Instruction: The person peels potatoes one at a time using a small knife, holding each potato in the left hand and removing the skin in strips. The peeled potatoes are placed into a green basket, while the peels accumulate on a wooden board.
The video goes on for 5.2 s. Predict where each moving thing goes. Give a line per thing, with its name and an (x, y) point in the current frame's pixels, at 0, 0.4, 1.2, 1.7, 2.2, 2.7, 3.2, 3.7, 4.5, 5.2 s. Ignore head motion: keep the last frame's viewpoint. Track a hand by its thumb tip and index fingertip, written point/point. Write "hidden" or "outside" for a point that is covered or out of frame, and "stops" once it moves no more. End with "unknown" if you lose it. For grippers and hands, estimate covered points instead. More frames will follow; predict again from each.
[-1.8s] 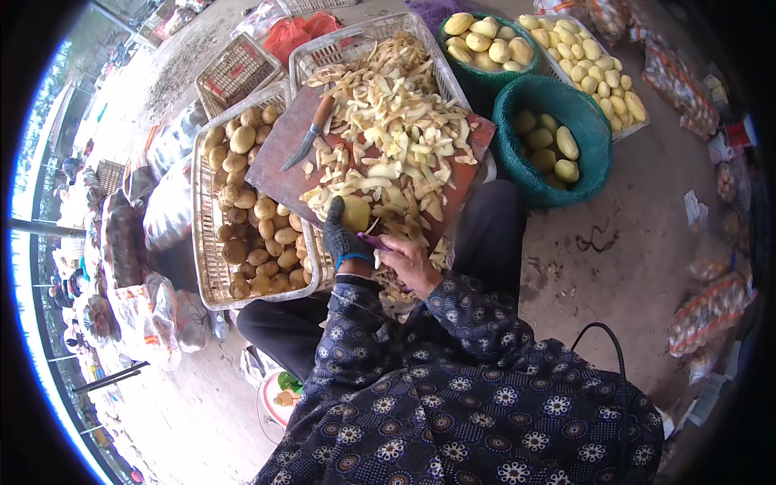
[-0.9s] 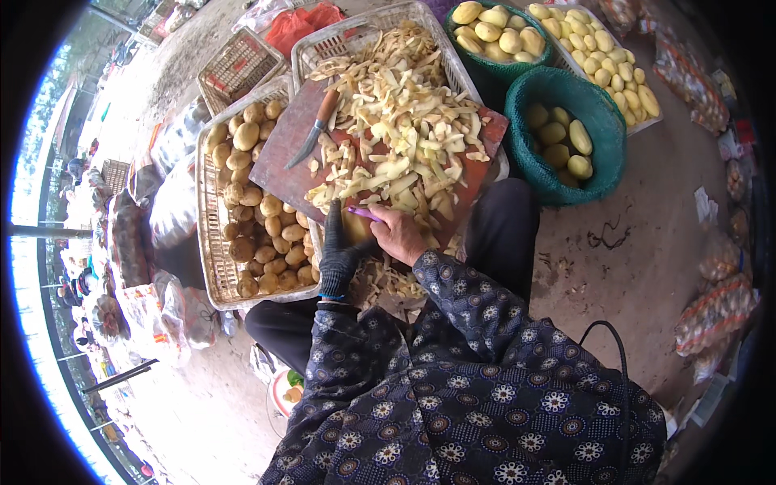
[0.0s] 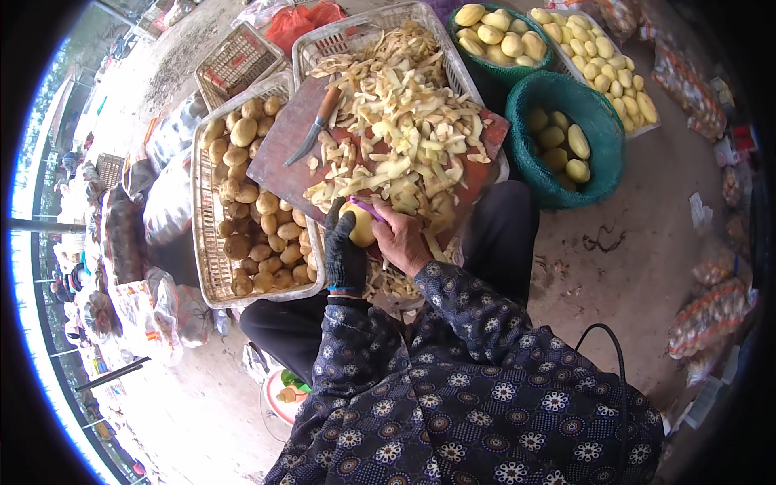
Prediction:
purple vegetable peeler: (367, 209) (374, 207) (364, 205) (376, 257) (356, 213) (376, 245) (365, 223) (398, 224) (382, 207) (367, 224)
left hand: (347, 214)/(346, 195) (349, 204)/(356, 198) (329, 204)/(341, 198) (327, 201)/(341, 193) (327, 210)/(343, 198) (342, 213)/(362, 202) (383, 214)/(381, 196) (378, 217)/(363, 201) (327, 210)/(337, 202) (333, 216)/(333, 207)
right hand: (376, 220)/(373, 200) (385, 219)/(383, 199) (375, 217)/(373, 195) (389, 265)/(380, 246) (366, 222)/(363, 200) (384, 262)/(382, 237) (377, 238)/(372, 210) (403, 242)/(396, 227) (392, 219)/(388, 205) (375, 240)/(375, 220)

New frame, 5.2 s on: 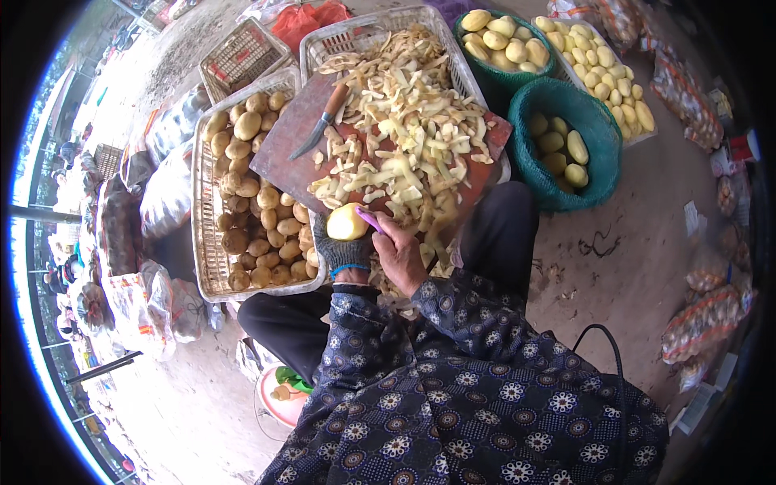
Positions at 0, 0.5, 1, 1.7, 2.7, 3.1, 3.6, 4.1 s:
purple vegetable peeler: (370, 219) (394, 218) (387, 170) (378, 207) (354, 248) (374, 221) stops
rounded yellow potato: (347, 222) (345, 220) (387, 221) (363, 216) (347, 217) (362, 221) (361, 215) (357, 206)
left hand: (335, 211)/(335, 202) (325, 208)/(334, 199) (370, 204)/(367, 189) (353, 202)/(356, 195) (338, 211)/(346, 202) (338, 206)/(348, 199) (343, 194)/(352, 191) (337, 188)/(352, 188)
right hand: (377, 235)/(377, 216) (395, 231)/(387, 220) (382, 181)/(384, 185) (385, 222)/(383, 211) (372, 259)/(369, 234) (382, 233)/(379, 215) (379, 230)/(379, 203) (382, 230)/(385, 208)

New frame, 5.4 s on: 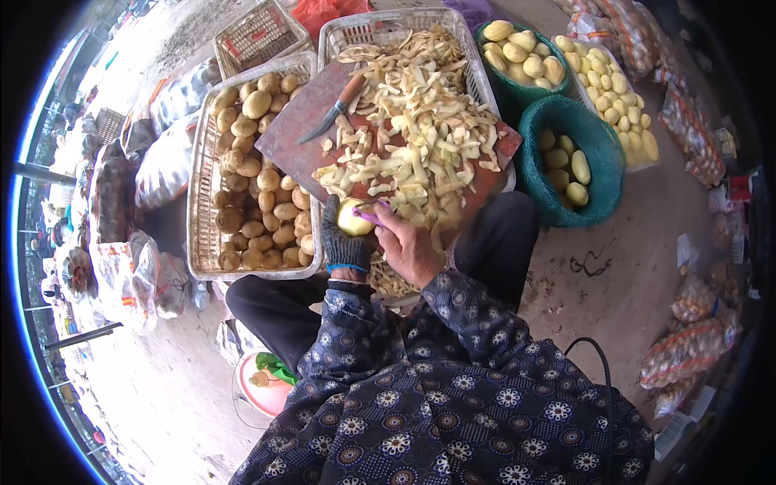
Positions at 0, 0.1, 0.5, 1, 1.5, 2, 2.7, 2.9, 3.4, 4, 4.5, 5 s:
purple vegetable peeler: (367, 217) (370, 245) (375, 230) (403, 213) (432, 244) (413, 212) (430, 218) (437, 217) (453, 215) (442, 222) (419, 102) (388, 185)
rounded yellow potato: (355, 217) (358, 221) (357, 224) (352, 211) (367, 221) (354, 214) (455, 125) (570, 144) stops
large oblong potato: hidden hidden hidden hidden hidden hidden hidden hidden (234, 243) (233, 224) (359, 200) (391, 209)
left hand: (354, 207)/(346, 193) (331, 209)/(336, 197) (334, 206)/(342, 199) (379, 207)/(352, 185) (354, 202)/(367, 191) (351, 198)/(364, 181) (461, 96)/(481, 96) (445, 118)/(448, 108) (232, 228)/(222, 232) (220, 221)/(227, 216) (386, 211)/(367, 187) (378, 196)/(386, 183)
right hand: (380, 229)/(378, 206) (384, 257)/(380, 234) (382, 250)/(377, 227) (412, 234)/(412, 206) (440, 266)/(426, 242) (425, 236)/(423, 203) (430, 232)/(429, 211) (440, 230)/(438, 211) (449, 233)/(457, 204) (436, 246)/(436, 217) (421, 112)/(426, 94) (397, 195)/(395, 172)

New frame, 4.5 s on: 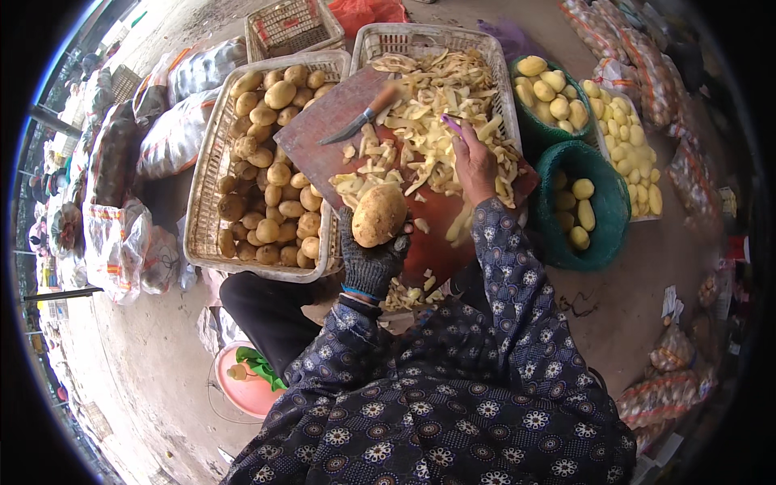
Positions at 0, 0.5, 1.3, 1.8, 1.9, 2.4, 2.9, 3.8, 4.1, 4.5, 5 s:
purple vegetable peeler: (453, 126) (411, 205) (418, 245) (411, 186) (411, 191) (440, 210) (415, 212) (410, 244) (423, 194) (413, 208) (420, 205)
large oblong potato: (380, 215) (408, 228) (406, 204) (399, 206) (399, 210) (396, 206) (394, 211) (392, 208) (384, 213) (396, 215) (384, 213)
left hand: (407, 231)/(389, 202) (399, 214)/(406, 200) (380, 190)/(401, 188) (375, 186)/(394, 183) (376, 187)/(390, 184) (370, 190)/(390, 186) (372, 191)/(388, 189) (370, 194)/(385, 189) (366, 199)/(383, 190) (373, 198)/(389, 193) (364, 198)/(379, 191)
right hand: (454, 137)/(462, 120) (419, 217)/(421, 194) (424, 261)/(429, 240) (422, 195)/(420, 180) (419, 200)/(417, 186) (445, 229)/(444, 209) (422, 225)/(424, 205) (421, 258)/(414, 239) (432, 209)/(424, 194) (421, 223)/(420, 203) (431, 219)/(427, 200)

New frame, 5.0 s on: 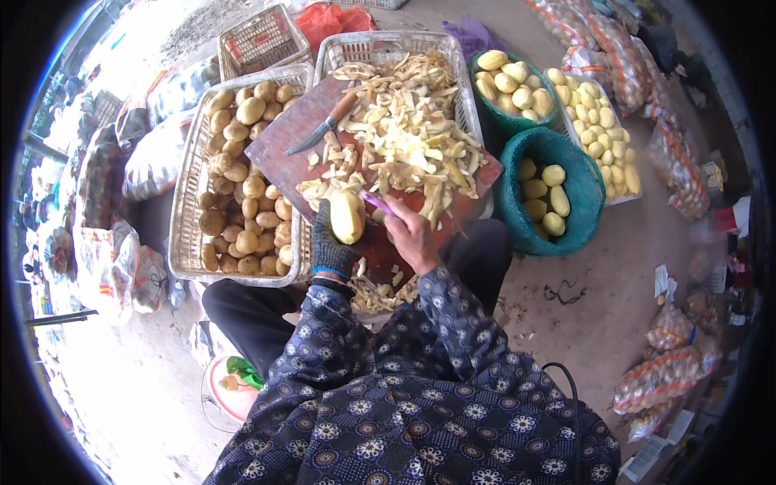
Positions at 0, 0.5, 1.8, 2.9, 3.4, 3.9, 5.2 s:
purple vegetable peeler: (377, 204) (362, 249) (368, 199) (373, 255) (358, 206) (372, 212) (383, 189)
left hand: (326, 204)/(341, 195) (324, 201)/(340, 194) (325, 202)/(342, 199) (327, 208)/(337, 196) (320, 201)/(341, 194) (337, 210)/(342, 199) (354, 203)/(360, 190)
right hand: (389, 216)/(384, 198) (373, 260)/(372, 241) (371, 213)/(375, 195) (383, 260)/(378, 242) (365, 222)/(363, 203) (378, 231)/(372, 212) (383, 205)/(379, 191)

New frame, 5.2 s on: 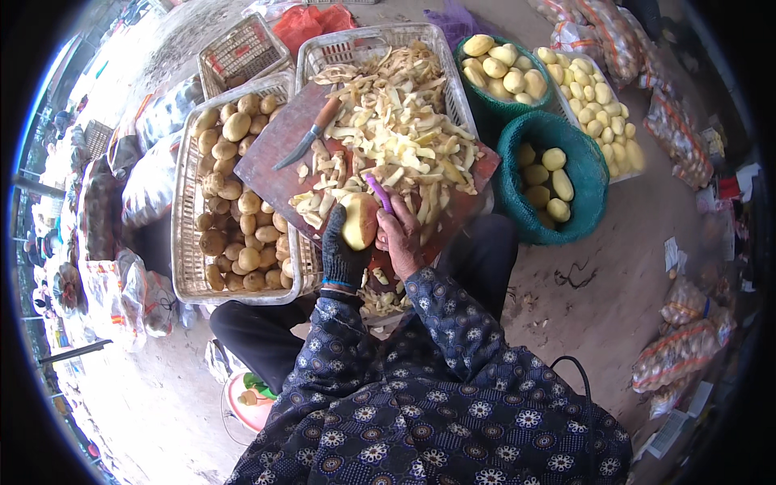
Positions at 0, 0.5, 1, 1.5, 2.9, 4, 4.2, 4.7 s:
purple vegetable peeler: (380, 194) (357, 204) (388, 213) (368, 237) (359, 206) (358, 235) (366, 269) (369, 230)
large oblong potato: (359, 221) (354, 220) (343, 220) (350, 216) (344, 225) stops
left hand: (351, 213)/(356, 197) (334, 205)/(346, 197) (317, 210)/(337, 201) (330, 207)/(344, 201) (333, 217)/(341, 202) (351, 223)/(340, 206) (345, 219)/(339, 205) (356, 225)/(338, 206)
right hand: (382, 211)/(377, 196) (368, 217)/(371, 197) (395, 231)/(389, 212) (377, 252)/(380, 232) (370, 219)/(370, 201) (369, 245)/(367, 224) (383, 282)/(377, 262) (376, 247)/(374, 230)

